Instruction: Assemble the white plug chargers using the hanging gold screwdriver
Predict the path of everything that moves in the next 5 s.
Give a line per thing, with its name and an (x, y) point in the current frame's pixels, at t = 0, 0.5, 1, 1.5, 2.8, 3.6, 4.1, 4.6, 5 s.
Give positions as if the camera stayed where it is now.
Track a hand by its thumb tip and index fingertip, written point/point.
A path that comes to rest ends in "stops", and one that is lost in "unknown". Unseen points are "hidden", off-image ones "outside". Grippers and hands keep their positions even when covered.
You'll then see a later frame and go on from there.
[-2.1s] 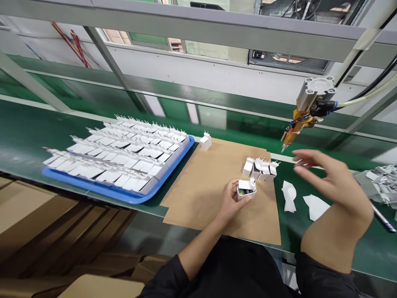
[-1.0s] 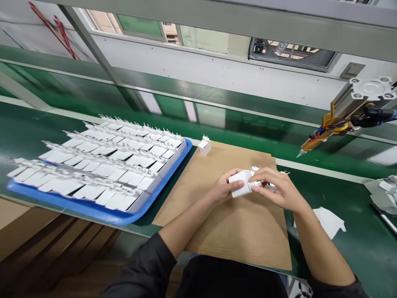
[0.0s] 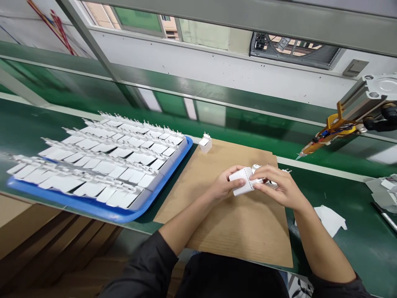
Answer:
left hand: (247, 181)/(248, 172) (246, 180)/(248, 172) (246, 178)/(247, 171) (245, 175)/(248, 172) (236, 170)/(243, 166) (236, 168)/(246, 167) (231, 176)/(240, 162) (235, 174)/(244, 170) (234, 172)/(244, 169)
right hand: (254, 185)/(249, 183) (254, 184)/(249, 182) (254, 181)/(250, 179) (254, 179)/(249, 178) (248, 184)/(249, 167) (234, 192)/(242, 164) (234, 194)/(237, 168) (234, 194)/(239, 170) (231, 193)/(236, 169)

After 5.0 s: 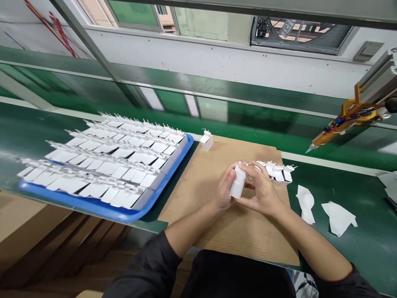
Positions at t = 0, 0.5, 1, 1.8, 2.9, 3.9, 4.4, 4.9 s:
white plug charger: (238, 180) (240, 182) (239, 186) (240, 187) (239, 174) (232, 155) (219, 145) (218, 142)
left hand: (236, 170)/(247, 166) (237, 170)/(247, 168) (240, 172)/(250, 170) (241, 175)/(250, 170) (231, 158)/(243, 160) (230, 152)/(231, 150) (215, 147)/(212, 143) (210, 147)/(207, 144)
right hand: (234, 192)/(238, 166) (232, 196)/(238, 161) (234, 196)/(234, 169) (235, 194)/(236, 168) (240, 185)/(243, 167) (231, 168)/(229, 152) (218, 152)/(218, 145) (219, 149)/(216, 140)

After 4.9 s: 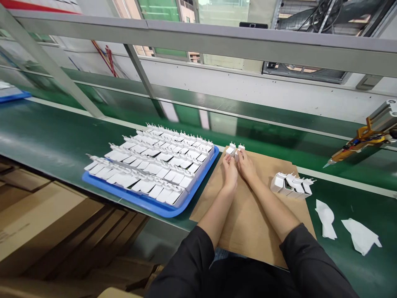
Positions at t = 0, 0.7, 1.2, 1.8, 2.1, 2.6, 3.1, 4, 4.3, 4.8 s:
white plug charger: (277, 183) (277, 183) (275, 185) (275, 179) (276, 177) (277, 178) (272, 175) (276, 183) (278, 189) (283, 192)
gold pneumatic screwdriver: (368, 137) (368, 137) (368, 137) (368, 137) (368, 137) (368, 137) (368, 137) (351, 163) (340, 165) (342, 167)
left hand: (232, 157)/(230, 155) (270, 181)/(263, 168) (275, 196)/(271, 177) (270, 187)/(265, 171) (271, 186)/(264, 168) (272, 187)/(264, 168) (271, 184)/(264, 169) (273, 191)/(267, 176) (277, 194)/(275, 178) (279, 198)/(279, 180)
right hand: (239, 160)/(237, 152) (282, 175)/(278, 165) (276, 178)/(272, 177) (278, 183)/(271, 173) (280, 179)/(277, 172) (278, 180)/(277, 172) (360, 165)/(348, 170) (302, 180)/(306, 172) (297, 184)/(302, 176) (296, 184)/(303, 179)

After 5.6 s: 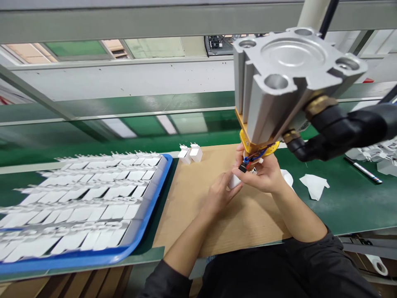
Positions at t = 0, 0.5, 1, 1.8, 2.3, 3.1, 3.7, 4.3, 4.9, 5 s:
white plug charger: (234, 180) (234, 180) (234, 180) (233, 176) (235, 178) (241, 174) stops
gold pneumatic screwdriver: (257, 143) (256, 143) (257, 143) (260, 139) (255, 134) (256, 136) (245, 145) stops
left hand: (240, 183)/(237, 168) (240, 183)/(237, 169) (240, 183)/(236, 170) (241, 180)/(232, 161) (245, 175)/(238, 159) (249, 182)/(237, 160) stops
right hand: (233, 172)/(238, 164) (232, 172)/(238, 164) (231, 172)/(237, 164) (229, 174)/(238, 161) (216, 175)/(228, 153) (217, 180)/(222, 154) (217, 183)/(224, 156) stops

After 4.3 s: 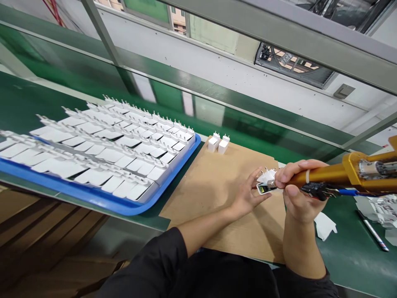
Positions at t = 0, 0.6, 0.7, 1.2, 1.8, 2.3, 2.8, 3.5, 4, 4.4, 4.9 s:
white plug charger: (267, 185) (266, 185) (266, 185) (266, 185) (266, 185) (266, 184) (266, 184) (266, 183) (260, 178) (255, 177) (250, 176)
gold pneumatic screwdriver: (363, 171) (364, 170) (363, 170) (364, 170) (363, 170) (364, 170) (365, 169) (363, 168) (364, 167) (343, 140) (338, 138)
left hand: (273, 196)/(262, 168) (272, 196)/(262, 168) (272, 196)/(262, 168) (271, 196)/(262, 168) (270, 195)/(262, 169) (269, 195)/(261, 168) (269, 194)/(262, 168) (269, 194)/(262, 168) (262, 188)/(254, 163) unknown
right hand: (285, 186)/(301, 168) (286, 186)/(302, 168) (285, 186)/(301, 168) (285, 186)/(302, 168) (286, 185)/(302, 167) (285, 185)/(301, 167) (287, 185)/(302, 167) (285, 185)/(302, 165) (286, 185)/(303, 163) (292, 156)/(303, 143) (301, 153)/(317, 143)

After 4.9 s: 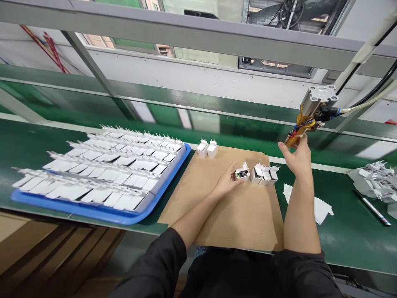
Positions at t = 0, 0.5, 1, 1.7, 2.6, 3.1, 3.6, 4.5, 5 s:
white plug charger: (241, 174) (246, 176) (247, 185) (244, 186) (243, 185) (242, 184) (244, 191) (247, 193) (248, 181)
left hand: (245, 181)/(238, 162) (247, 182)/(241, 165) (248, 185)/(249, 173) (245, 182)/(250, 173) (241, 173)/(242, 177) (240, 171)/(245, 178) (245, 175)/(248, 195) unknown
right hand: (279, 143)/(294, 131) (256, 168)/(253, 160) (259, 184)/(256, 178) (254, 187)/(252, 183) (243, 198)/(248, 166) (236, 198)/(249, 165) (236, 203)/(243, 174) (240, 201)/(245, 174) (238, 194)/(252, 167)

